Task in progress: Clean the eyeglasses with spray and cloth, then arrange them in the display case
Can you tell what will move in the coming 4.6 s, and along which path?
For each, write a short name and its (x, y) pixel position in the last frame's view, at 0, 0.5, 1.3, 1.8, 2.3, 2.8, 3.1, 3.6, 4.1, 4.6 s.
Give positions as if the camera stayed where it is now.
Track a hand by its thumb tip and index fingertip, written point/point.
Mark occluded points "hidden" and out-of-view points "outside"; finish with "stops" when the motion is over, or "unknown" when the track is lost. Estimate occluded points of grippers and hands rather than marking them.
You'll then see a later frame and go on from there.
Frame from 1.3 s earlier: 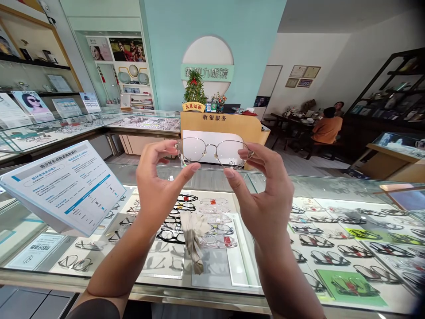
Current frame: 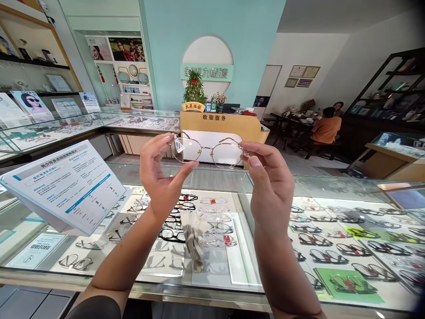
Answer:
thin metal-frame eyeglasses: (208, 151) (208, 150) (211, 153) (211, 154) (212, 155) (214, 155) (215, 154) (209, 156) (214, 170) (216, 159)
left hand: (199, 161)/(171, 137) (199, 164)/(173, 138) (203, 168)/(172, 141) (202, 167)/(174, 141) (203, 169)/(176, 144) (204, 169)/(177, 145) (206, 171)/(177, 146) (202, 170)/(175, 150) (209, 179)/(197, 145) (206, 171)/(201, 177)
right hand: (249, 158)/(242, 147) (250, 158)/(243, 149) (254, 158)/(247, 151) (255, 157)/(247, 152) (254, 158)/(243, 153) (255, 156)/(247, 152) (255, 154)/(247, 154) (244, 154)/(234, 159) (223, 166)/(218, 172) (221, 164)/(218, 170)

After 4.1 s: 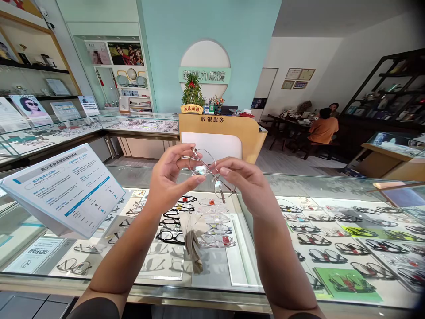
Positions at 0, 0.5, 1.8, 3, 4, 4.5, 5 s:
thin metal-frame eyeglasses: (211, 171) (213, 160) (185, 159) (144, 202) (148, 197) stops
white display case drawer: hidden hidden (190, 298) (190, 298) (190, 298) (198, 298) (198, 305)
left hand: (206, 180)/(194, 147) (203, 172)/(198, 178) (182, 167)/(180, 170) (147, 200)/(148, 199) (155, 307)/(150, 314) (167, 288)/(163, 299) (164, 307)/(159, 315)
right hand: (220, 167)/(215, 173) (217, 165)/(214, 170) (225, 169)/(220, 157) (215, 188)/(208, 182) (253, 247)/(251, 236) stops

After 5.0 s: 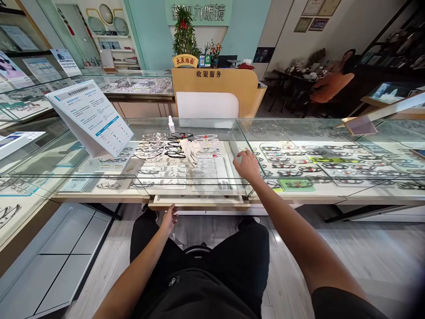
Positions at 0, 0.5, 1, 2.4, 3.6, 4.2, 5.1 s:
white display case drawer: (198, 200) (198, 213) (200, 219) stops
clear-frame eyeglasses with red tag: (209, 155) (209, 155) (209, 155) (213, 160) (232, 182) stops
left hand: (176, 204)/(173, 209) (174, 227)/(172, 230) (180, 253)/(174, 256) (215, 159)/(209, 159) (231, 185)/(229, 186) (233, 187)/(230, 185) (226, 176)/(230, 175)
right hand: (235, 159)/(236, 157) (254, 149)/(262, 146) (274, 149)/(286, 148) stops

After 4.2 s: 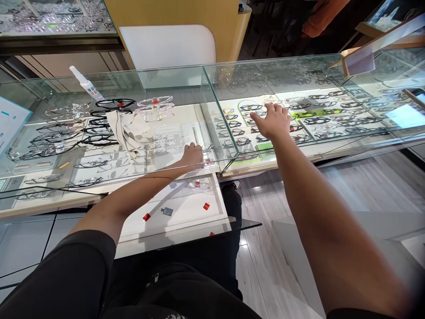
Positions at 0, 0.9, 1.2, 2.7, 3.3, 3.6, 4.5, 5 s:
clear pinkish-frame eyeglasses: (156, 113) (156, 113) (156, 113) (161, 109) (205, 200) (195, 156) (199, 141) (198, 139)
left hand: (205, 165)/(201, 164) (196, 153)/(201, 151) (207, 163)/(206, 163) (162, 114)/(158, 113) (203, 207)/(198, 203) (195, 162)/(191, 163) (200, 146)/(199, 146) (195, 136)/(198, 134)

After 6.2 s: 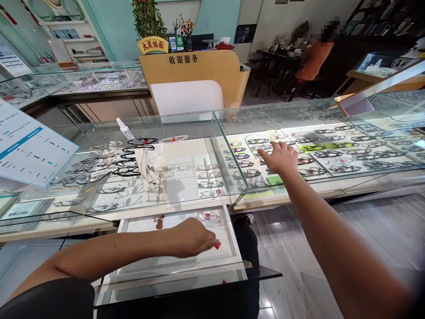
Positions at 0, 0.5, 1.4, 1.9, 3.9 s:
clear-frame eyeglasses with red tag: (173, 139) (173, 139) (176, 138) (220, 251) (205, 161)
left hand: (217, 244)/(201, 250) (163, 144)/(173, 143) (166, 146)/(175, 144) (185, 255)/(218, 254) (209, 223)/(207, 223)

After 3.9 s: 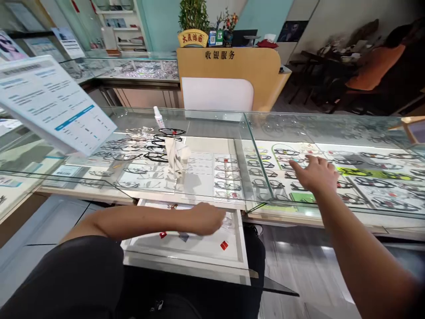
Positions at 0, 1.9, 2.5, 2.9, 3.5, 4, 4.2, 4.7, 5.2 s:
black-frame eyeglasses with red tag: (172, 132) hidden (128, 136) (170, 200) (201, 155) (197, 155) (193, 156) stops
left hand: (222, 222)/(220, 221) (97, 161)/(98, 166) stops

